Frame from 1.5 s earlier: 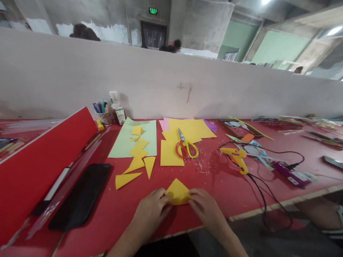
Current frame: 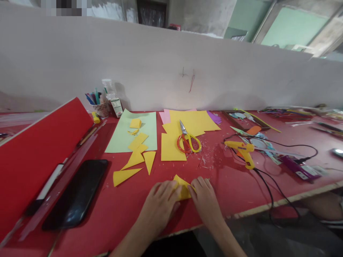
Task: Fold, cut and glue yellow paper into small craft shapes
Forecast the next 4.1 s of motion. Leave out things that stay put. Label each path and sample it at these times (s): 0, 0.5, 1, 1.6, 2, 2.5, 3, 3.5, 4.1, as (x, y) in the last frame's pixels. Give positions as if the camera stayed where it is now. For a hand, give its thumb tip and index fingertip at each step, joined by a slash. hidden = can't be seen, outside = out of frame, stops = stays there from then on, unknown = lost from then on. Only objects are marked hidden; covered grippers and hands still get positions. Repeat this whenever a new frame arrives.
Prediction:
folded yellow paper: (181, 188) (181, 189) (181, 188) (177, 191) (182, 190) (186, 189) (182, 193) (172, 182) (165, 158)
left hand: (176, 201)/(179, 189) (189, 231)/(193, 196) (184, 226)/(190, 197) (156, 222)/(163, 211) (179, 202)/(189, 193) (179, 203)/(189, 195) (178, 212)/(187, 187) (167, 173)/(169, 175) (133, 142)/(136, 148)
right hand: (190, 183)/(190, 192) (192, 181)/(190, 191) (191, 181)/(191, 191) (191, 182)/(191, 189) (190, 184)/(191, 190) (215, 187)/(210, 189) (191, 193)/(187, 185) (181, 174)/(181, 182) (171, 151)/(176, 156)

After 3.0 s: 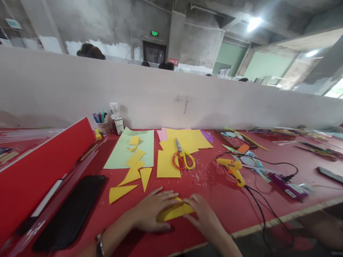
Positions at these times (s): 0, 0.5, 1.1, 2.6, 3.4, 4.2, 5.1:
folded yellow paper: (176, 211) (166, 198) (160, 173) (153, 180) (154, 182) (155, 194) (165, 170)
left hand: (171, 231)/(181, 203) (161, 188)/(163, 191) (131, 158)/(134, 163) (150, 170)/(146, 179) (156, 170)/(153, 177) (157, 175)/(156, 182) (149, 168)/(150, 159)
right hand: (185, 212)/(181, 203) (175, 189)/(175, 198) (166, 166)/(170, 171) (162, 173)/(161, 178) (163, 164)/(166, 171) (158, 171)/(165, 179) (176, 155)/(178, 164)

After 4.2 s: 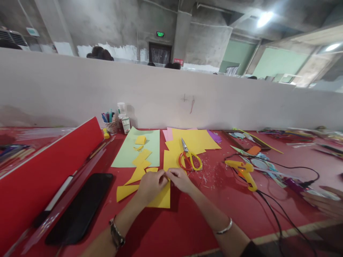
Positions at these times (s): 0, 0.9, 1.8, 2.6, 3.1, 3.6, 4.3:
folded yellow paper: (161, 195) (172, 171) (168, 166) (158, 165) (158, 165) (161, 164) (162, 164)
left hand: (163, 176)/(162, 183) (155, 168)/(157, 159) (167, 176)/(164, 157) (150, 162)/(155, 163) (150, 164)/(155, 162) (152, 159)/(157, 155) (164, 166)/(162, 159)
right hand: (164, 172)/(171, 180) (183, 156)/(185, 166) (172, 168)/(167, 161) (172, 167)/(167, 164) (171, 172)/(165, 167) (174, 165)/(172, 165) (170, 165)/(173, 169)

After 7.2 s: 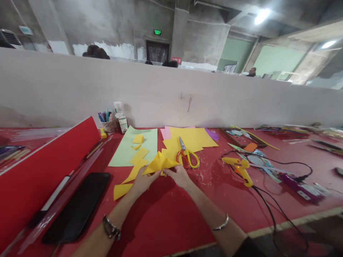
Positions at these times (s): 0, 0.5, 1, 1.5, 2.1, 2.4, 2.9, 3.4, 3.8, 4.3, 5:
left hand: (161, 171)/(161, 172) (161, 168)/(158, 171) (160, 168)/(159, 170) (161, 169)/(160, 173) (163, 171)/(161, 174) (162, 171)/(159, 176) (162, 174)/(160, 177) (160, 171)/(161, 175) (158, 168)/(162, 171) (163, 172)/(164, 179) (163, 171)/(160, 181)
right hand: (162, 170)/(164, 173) (163, 169)/(165, 174) (162, 170)/(163, 172) (161, 171)/(162, 173) (161, 170)/(161, 171) (162, 170)/(161, 172) (162, 174)/(161, 176) (161, 170)/(160, 170) (162, 170)/(162, 166) (162, 170)/(163, 169) (165, 170)/(165, 168)

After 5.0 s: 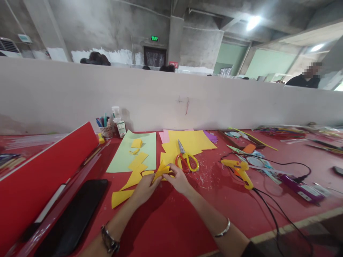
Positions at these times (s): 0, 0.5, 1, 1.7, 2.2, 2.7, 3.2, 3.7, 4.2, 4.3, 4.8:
folded yellow paper: (162, 170) (161, 170) (161, 176) (161, 171) (161, 171) (161, 171) (161, 173) (162, 175) (163, 178) (163, 180) (162, 186)
right hand: (164, 175)/(164, 172) (164, 172)/(164, 171) (164, 173)/(167, 174) (161, 172)/(167, 172) (161, 174)/(166, 175) (161, 175)/(165, 176) (163, 171)/(166, 176) (162, 173)/(164, 167) (164, 169)/(170, 177) (164, 169)/(169, 178) (163, 171)/(170, 182)

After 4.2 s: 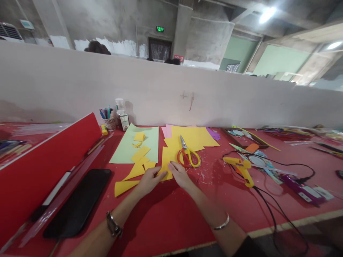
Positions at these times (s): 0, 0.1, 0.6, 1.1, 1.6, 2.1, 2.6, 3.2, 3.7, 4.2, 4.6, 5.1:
folded yellow paper: (165, 172) (165, 173) (163, 179) (161, 172) (160, 170) (162, 165) (158, 166) stops
left hand: (168, 171)/(161, 179) (169, 172)/(161, 180) (168, 170)/(161, 183) (166, 166)/(165, 180) (164, 165)/(161, 179) (168, 171)/(161, 177) (165, 173)/(153, 182) (164, 171)/(154, 179) (157, 168)/(150, 167) (163, 171)/(161, 172) (161, 167)/(157, 169) (162, 167)/(157, 179)
right hand: (166, 163)/(171, 172) (166, 163)/(170, 172) (165, 165)/(171, 175) (165, 166)/(169, 179) (164, 166)/(168, 178) (164, 165)/(169, 176) (163, 167)/(167, 175) (162, 166)/(167, 176) (162, 169)/(165, 178) (163, 167)/(165, 176) (164, 166)/(166, 170) (164, 164)/(168, 171)

